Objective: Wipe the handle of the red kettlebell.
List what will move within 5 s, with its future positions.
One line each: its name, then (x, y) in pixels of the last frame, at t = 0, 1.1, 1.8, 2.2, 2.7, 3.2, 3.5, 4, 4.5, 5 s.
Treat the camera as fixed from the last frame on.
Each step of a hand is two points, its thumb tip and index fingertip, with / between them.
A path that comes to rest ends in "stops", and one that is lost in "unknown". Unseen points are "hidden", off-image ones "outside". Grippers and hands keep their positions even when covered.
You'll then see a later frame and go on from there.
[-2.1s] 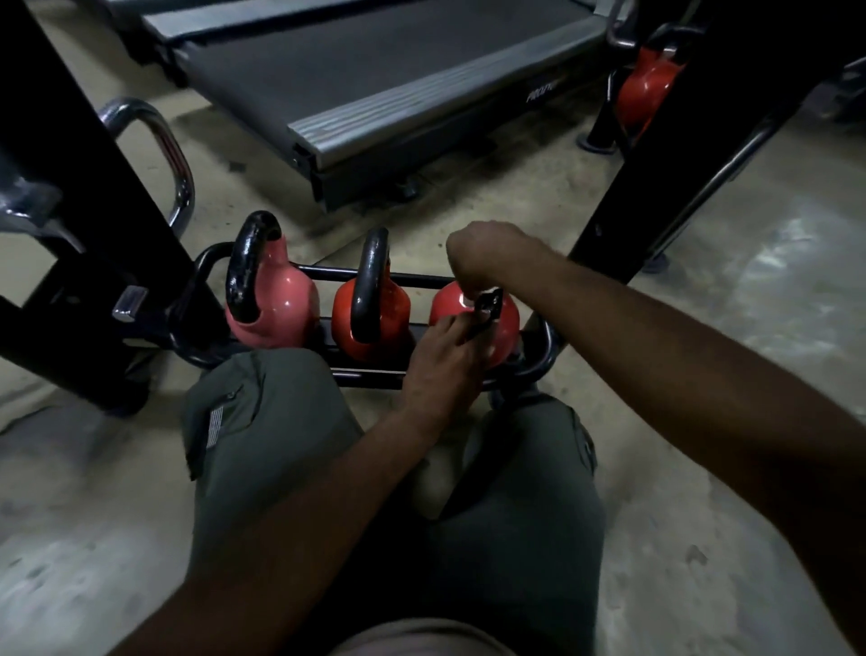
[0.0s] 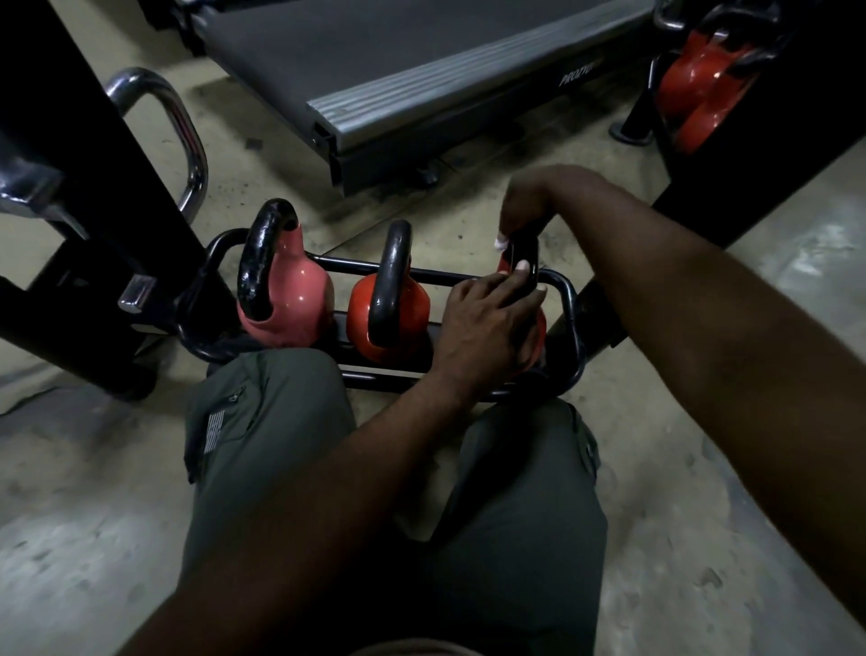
small white wipe: (501, 243) (503, 246) (540, 236) (540, 241) (504, 236) (515, 245) (514, 260) (542, 277) (513, 296) (524, 283)
left hand: (532, 326)/(534, 292) (525, 352)/(530, 310) (508, 343)/(519, 335) (507, 346)/(519, 337) (497, 388)/(519, 347) (496, 388)/(521, 344) (494, 379)/(521, 341) (501, 358)/(524, 333) (507, 226)/(510, 205) (526, 230)/(530, 227)
right hand: (500, 245)/(515, 236) (503, 242)/(519, 229) (529, 244)/(525, 248) (529, 252)/(523, 252) (506, 236)/(516, 229) (508, 258)/(518, 253) (518, 254)/(514, 251) (531, 289)/(528, 283) (527, 306)/(519, 296) (492, 280)/(495, 277)

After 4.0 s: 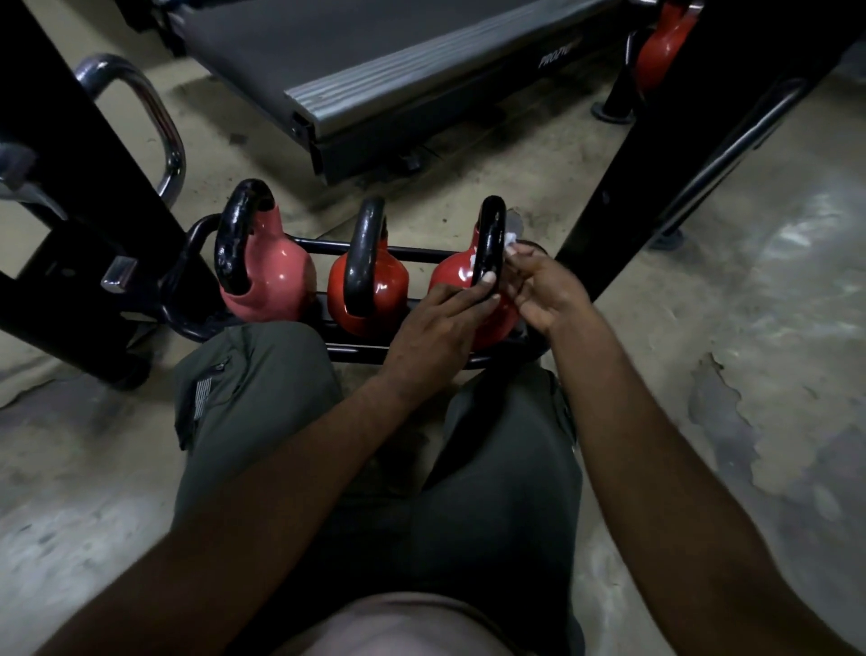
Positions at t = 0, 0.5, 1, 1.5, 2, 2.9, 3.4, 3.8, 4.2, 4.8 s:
small white wipe: (510, 241) (478, 257) (489, 245) (500, 233) (510, 222) (493, 281) (483, 315) (488, 309) (493, 302) (517, 334)
left hand: (471, 319)/(492, 294) (470, 190)/(473, 171) (492, 196)/(497, 194) (491, 197)/(497, 195) (490, 195)/(496, 195) (503, 218)/(510, 207) (498, 223)/(506, 209) (498, 224)/(506, 211) (496, 223)/(502, 209) (527, 241)/(514, 228)
right hand: (501, 254)/(497, 247) (492, 265)/(484, 257) (459, 243)/(463, 242) (441, 249)/(456, 241) (507, 235)/(502, 230) (460, 304)/(468, 291) (494, 327)/(487, 314) (498, 293)/(481, 275) (476, 314)/(495, 309) (507, 340)/(526, 324)

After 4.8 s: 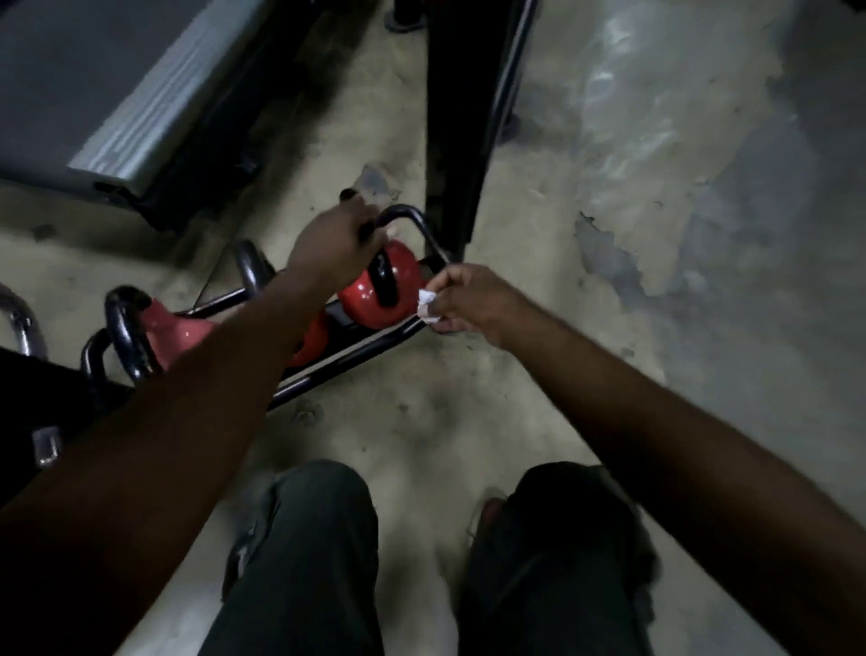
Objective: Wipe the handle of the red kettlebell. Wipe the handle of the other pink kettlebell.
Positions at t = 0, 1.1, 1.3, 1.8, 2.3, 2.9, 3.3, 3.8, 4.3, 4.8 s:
small white wipe: (428, 306) hidden hidden hidden outside outside outside outside outside outside

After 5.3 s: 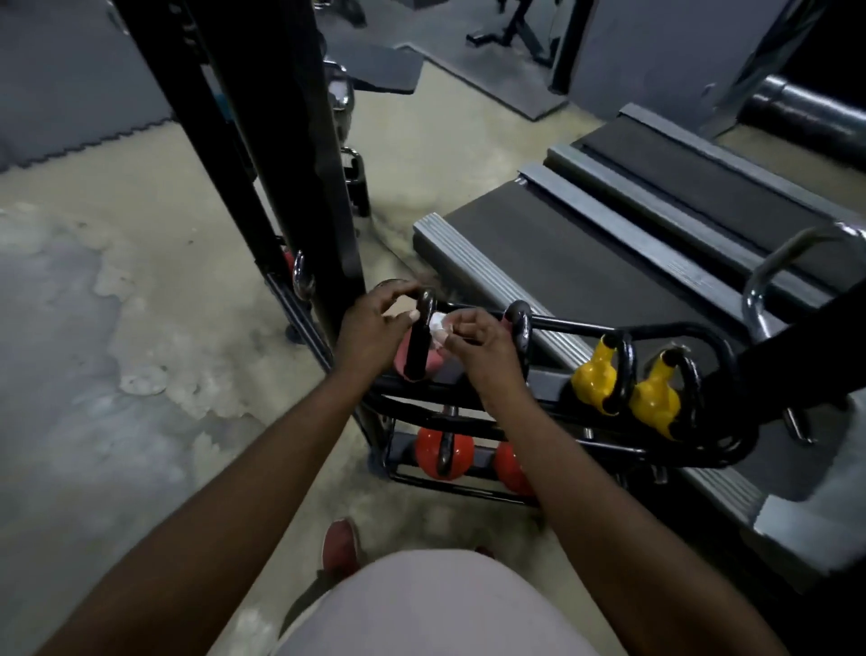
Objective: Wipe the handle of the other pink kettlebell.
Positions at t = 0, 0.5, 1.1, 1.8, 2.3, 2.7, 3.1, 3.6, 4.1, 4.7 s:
small white wipe: (438, 329) (410, 328) (435, 284) (436, 260) (427, 282) (428, 283) (428, 284) (437, 302) (408, 285) (405, 325)
left hand: (412, 318)/(415, 289) (426, 375)/(430, 352) (428, 361)/(422, 325) (425, 361)/(418, 325) (424, 363)/(419, 326) (414, 394)/(427, 354) (410, 375)/(422, 330) (418, 376)/(419, 337) (404, 375)/(414, 335) (418, 373)/(417, 332)
right hand: (439, 335)/(445, 329) (416, 325)/(411, 326) (438, 286)/(438, 288) (441, 253)/(442, 247) (432, 285)/(431, 287) (415, 291)/(416, 286) (428, 286)/(432, 289) (441, 310)/(440, 310) (405, 288)/(416, 286) (409, 322)/(410, 317)

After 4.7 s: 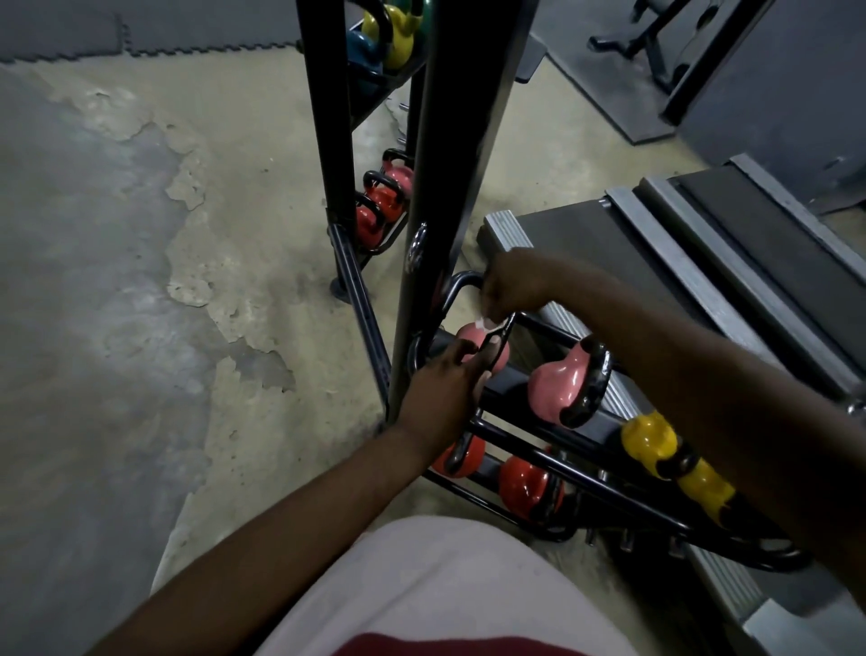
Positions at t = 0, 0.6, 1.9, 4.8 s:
small white wipe: (483, 325) (509, 337) (511, 336) (457, 376)
left hand: (482, 377)/(496, 336) (481, 374)/(492, 342) (518, 309)/(525, 305) (507, 312)/(498, 291)
right hand: (489, 323)/(490, 318) (507, 350)/(505, 338) (505, 346)/(509, 335) (460, 388)/(467, 381)

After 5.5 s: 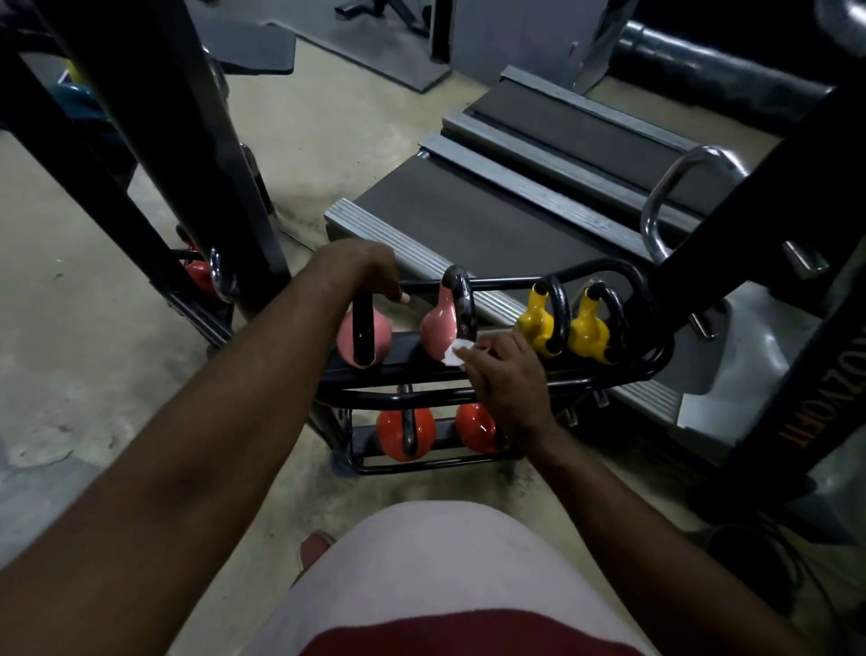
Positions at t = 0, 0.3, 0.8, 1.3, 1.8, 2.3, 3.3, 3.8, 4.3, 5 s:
small white wipe: (457, 353) (456, 351) (467, 351) (455, 337) (480, 313) (452, 330) (468, 321) (457, 282) (452, 298) (465, 268)
left hand: (404, 301)/(380, 286) (438, 286)/(411, 287) (469, 281)/(454, 264) (471, 283)/(458, 268) (468, 283)/(458, 268) (468, 280)/(458, 271) (475, 356)/(480, 324) (463, 358)/(478, 323) (467, 347)/(469, 306) (471, 345)/(470, 306)
right hand: (468, 362)/(464, 347) (470, 354)/(462, 345) (478, 357)/(473, 344) (458, 342)/(462, 333) (492, 322)/(487, 308) (458, 331)/(452, 327) (487, 326)/(460, 315) (471, 279)/(453, 278) (458, 298)/(445, 298) (472, 283)/(465, 276)

